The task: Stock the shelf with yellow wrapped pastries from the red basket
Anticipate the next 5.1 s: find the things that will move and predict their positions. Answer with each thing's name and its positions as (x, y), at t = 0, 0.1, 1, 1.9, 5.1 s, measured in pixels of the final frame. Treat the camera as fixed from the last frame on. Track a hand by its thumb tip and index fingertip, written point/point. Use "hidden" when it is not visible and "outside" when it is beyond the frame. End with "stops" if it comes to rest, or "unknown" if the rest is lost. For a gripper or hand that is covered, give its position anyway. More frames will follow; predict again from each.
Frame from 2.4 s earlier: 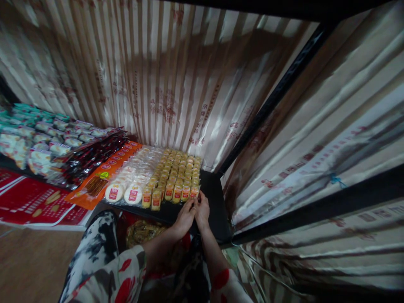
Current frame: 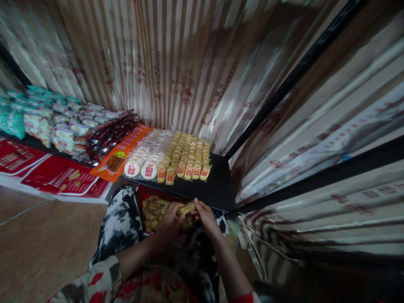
yellow wrapped pastry: (187, 209) (189, 204) (200, 197) (226, 162) (212, 148)
left hand: (182, 215)/(185, 208) (183, 211)/(185, 204) (197, 196)/(196, 196) (221, 161)/(224, 157) (167, 212)/(174, 209)
right hand: (195, 200)/(191, 205) (197, 198)/(192, 202) (206, 202)/(206, 190) (225, 166)/(225, 164) (176, 206)/(172, 201)

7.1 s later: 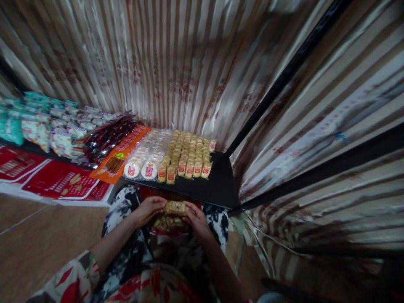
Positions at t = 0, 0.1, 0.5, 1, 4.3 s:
yellow wrapped pastry: (176, 207) (178, 206) (189, 203) (201, 195) (213, 149)
right hand: (186, 208)/(184, 203) (189, 207)/(187, 203) (200, 205)/(197, 202) (213, 198)/(206, 199) (223, 163)/(223, 163)

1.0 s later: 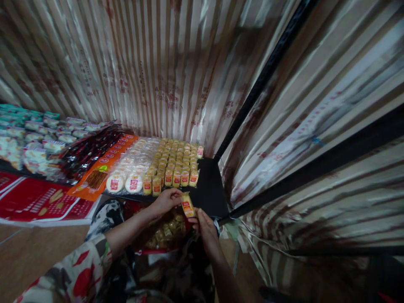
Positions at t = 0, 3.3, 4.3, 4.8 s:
yellow wrapped pastry: (187, 205) (200, 155) stops
left hand: (186, 200)/(184, 197) (217, 191)/(226, 188) unknown
right hand: (198, 209)/(192, 210) (210, 170)/(210, 169) (174, 212)/(171, 212) unknown

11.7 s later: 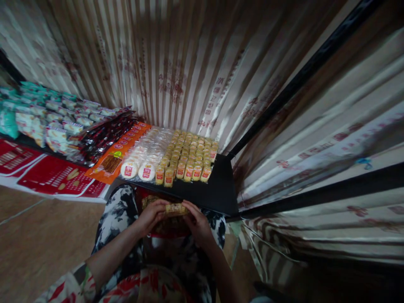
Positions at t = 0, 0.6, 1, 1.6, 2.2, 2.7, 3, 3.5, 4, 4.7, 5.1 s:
yellow wrapped pastry: (175, 209) (178, 208) (185, 210) (216, 190) (222, 158) (217, 158) (216, 159) stops
left hand: (168, 208)/(169, 205) (173, 208)/(173, 202) (181, 207)/(182, 203) (211, 185)/(215, 181) (221, 156)/(223, 156) (218, 158)/(218, 159) (217, 158)/(217, 159) (215, 175)/(221, 176) (193, 205)/(201, 207) (193, 206)/(201, 211) (190, 208)/(199, 212)
right hand: (186, 216)/(181, 204) (187, 210)/(183, 207) (193, 217)/(188, 211) (217, 194)/(218, 187) (225, 161)/(225, 158) (217, 161)/(218, 159) (217, 162)/(216, 160) (219, 169)/(220, 163) (219, 177)/(220, 173) (217, 162)/(220, 163) (215, 163)/(220, 162)

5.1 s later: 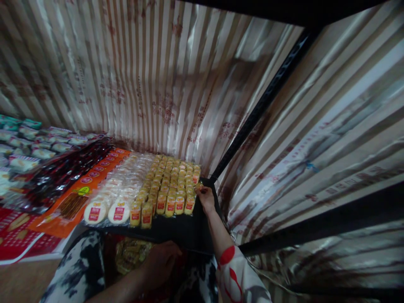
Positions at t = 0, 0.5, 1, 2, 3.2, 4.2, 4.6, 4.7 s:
yellow wrapped pastry: hidden hidden hidden hidden (136, 249) (161, 252) (176, 245) (180, 242)
left hand: (171, 256)/(182, 259) (167, 256)/(177, 261) (167, 259)/(177, 266) (143, 270)/(150, 270) (136, 252)/(136, 255) (148, 245)/(151, 245) (168, 251)/(168, 242) (171, 250)/(171, 240)
right hand: (198, 189)/(202, 187) (197, 189)/(203, 181) (198, 189)/(201, 186) (175, 249)/(172, 246) (150, 263)/(149, 250) (172, 263)/(174, 251) (189, 258)/(193, 241) (193, 255)/(195, 239)

